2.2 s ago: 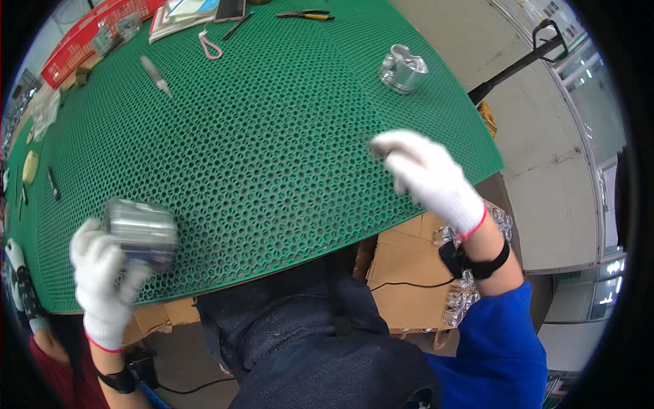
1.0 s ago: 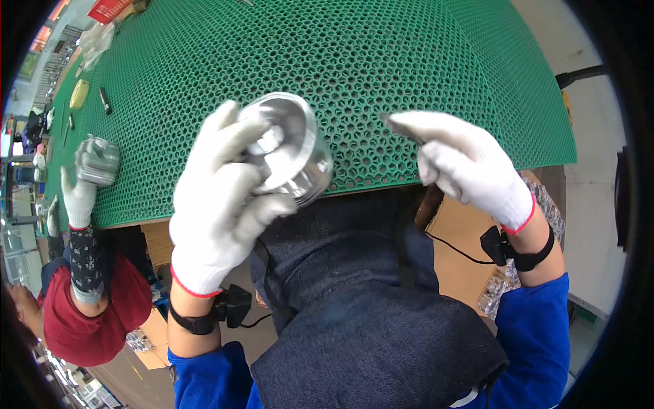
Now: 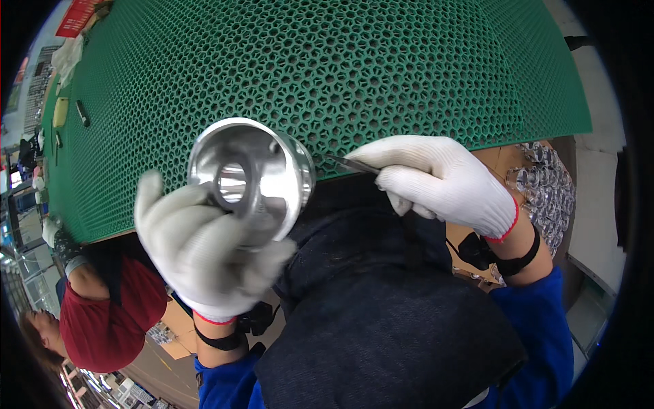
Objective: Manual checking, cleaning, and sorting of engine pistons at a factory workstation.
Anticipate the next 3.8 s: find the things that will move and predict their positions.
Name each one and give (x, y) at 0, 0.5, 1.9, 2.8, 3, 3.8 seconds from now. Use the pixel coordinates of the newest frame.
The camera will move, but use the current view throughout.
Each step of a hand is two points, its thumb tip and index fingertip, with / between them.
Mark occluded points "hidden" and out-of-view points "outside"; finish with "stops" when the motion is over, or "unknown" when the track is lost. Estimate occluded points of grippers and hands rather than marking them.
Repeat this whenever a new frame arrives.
silver engine piston: (251, 182) (264, 116) (331, 138) (247, 115) (263, 131) (321, 105)
thin metal deburring scraper: (360, 166) (377, 83) (360, 141) (387, 194) (412, 177) (353, 172)
left hand: (273, 224)/(239, 225) (279, 174)/(244, 149) (313, 122)/(333, 68) (259, 176)/(172, 119) (234, 150)/(203, 101) (316, 103)/(315, 46)
right hand: (382, 179)/(350, 163) (433, 99)/(386, 63) (400, 148)/(372, 119) (401, 203)/(359, 182) (421, 190)/(384, 175) (399, 166)/(372, 152)

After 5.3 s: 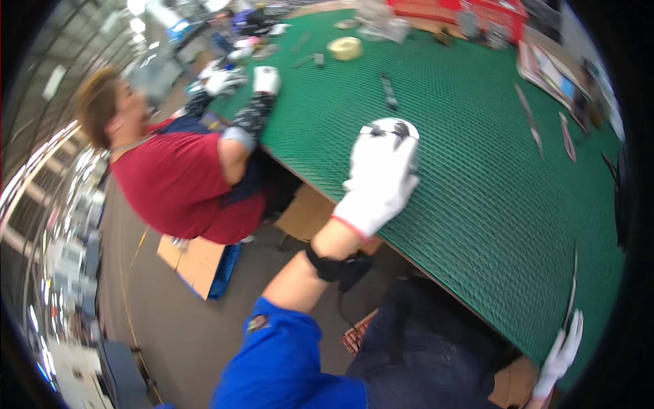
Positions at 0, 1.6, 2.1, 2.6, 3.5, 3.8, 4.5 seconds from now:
bunch of silver pistons: hidden outside (514, 379) (496, 389) (456, 406) outside (593, 313)
left hand: (413, 179)/(419, 154) (339, 198)/(343, 185) (334, 185)/(347, 179) (405, 224)/(392, 222) (413, 233)/(412, 224) (371, 231)/(386, 232) (470, 348)/(475, 313)
right hand: (565, 335)/(577, 315) outside (527, 379)/(526, 379) (526, 361)/(543, 355) outside/(475, 406) outside unknown

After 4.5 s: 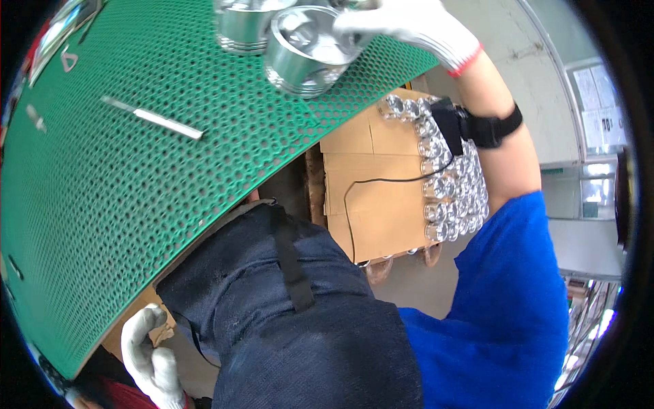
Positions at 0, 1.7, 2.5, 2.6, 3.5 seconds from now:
bunch of silver pistons: (405, 107) (405, 107) (405, 107) (405, 107) (357, 169)
brown cardboard sheet with white label: (373, 184) (385, 156) (353, 172) stops
left hand: (162, 350)/(142, 310) (182, 228)/(183, 202) stops
right hand: (339, 20)/outside (367, 175)/(365, 176) (356, 182)/(361, 166) (363, 177)/(368, 159) (329, 169)/(357, 162)

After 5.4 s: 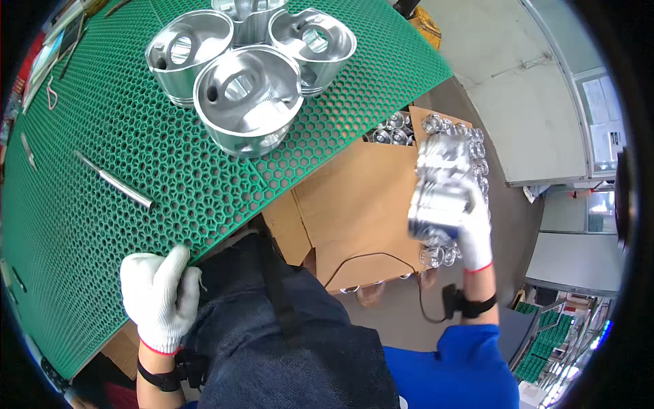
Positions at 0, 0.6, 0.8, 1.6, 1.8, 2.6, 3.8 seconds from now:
bunch of silver pistons: (441, 186) (408, 88) stops
brown cardboard sheet with white label: (347, 204) (347, 204) (347, 204) (344, 210) (386, 221) (213, 222) hidden
left hand: (190, 272)/(184, 248) (180, 268)/(179, 247) (182, 268)/(183, 247) (207, 333)/(201, 311) (242, 320)/(232, 275) outside/(184, 364) unknown
right hand: (444, 205)/(449, 180) (443, 91)/(460, 66) (360, 212)/(353, 189) (327, 217)/(325, 211) (434, 226)/(435, 210) (494, 328)/(535, 253) (215, 290)/(193, 274)

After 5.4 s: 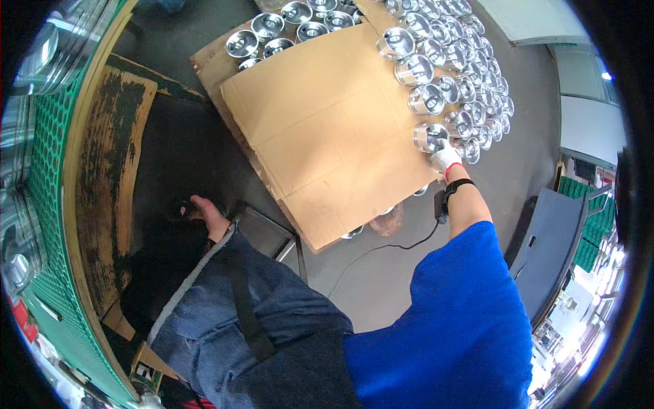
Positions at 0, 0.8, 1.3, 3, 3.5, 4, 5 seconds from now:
bunch of silver pistons: (431, 140) (396, 114) (402, 112) (391, 104) (365, 144) (364, 239) (76, 364)
left hand: (197, 214)/(190, 215) (185, 221)/(178, 218) (185, 220)/(188, 205) (130, 401)/(133, 396) (139, 400)/(138, 383) (136, 392)/(133, 378) (136, 384)/(129, 368)
right hand: (437, 147)/(434, 146) (410, 107)/(413, 91) (405, 93)/(413, 83) (386, 108)/(387, 90) (366, 155)/(363, 143) (378, 248)/(371, 235) unknown

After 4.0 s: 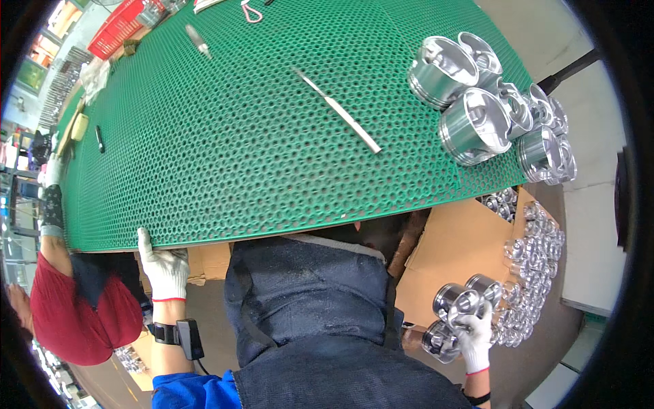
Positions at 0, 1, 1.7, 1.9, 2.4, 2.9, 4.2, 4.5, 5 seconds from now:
bunch of silver pistons: (460, 315) (209, 144) stops
bunch of silver pistons: hidden hidden (521, 257) (521, 257) (518, 256) (511, 265) (440, 88) (397, 58) (300, 44)
left hand: (141, 231)/(152, 220) (151, 227)/(163, 212) (134, 217)/(150, 211) (145, 206)/(152, 206) (202, 169)/(208, 172) (128, 226)/(146, 222) (163, 235)/(182, 218) (168, 238)/(189, 221) (152, 223)/(169, 209)
right hand: (455, 327)/(463, 316) (274, 154)/(273, 99) (472, 294)/(471, 293) (481, 284)/(483, 283) (507, 254)/(511, 259) (508, 267)/(511, 266) (457, 115)/(424, 89) (372, 46)/(360, 48) (566, 265)/(573, 254)

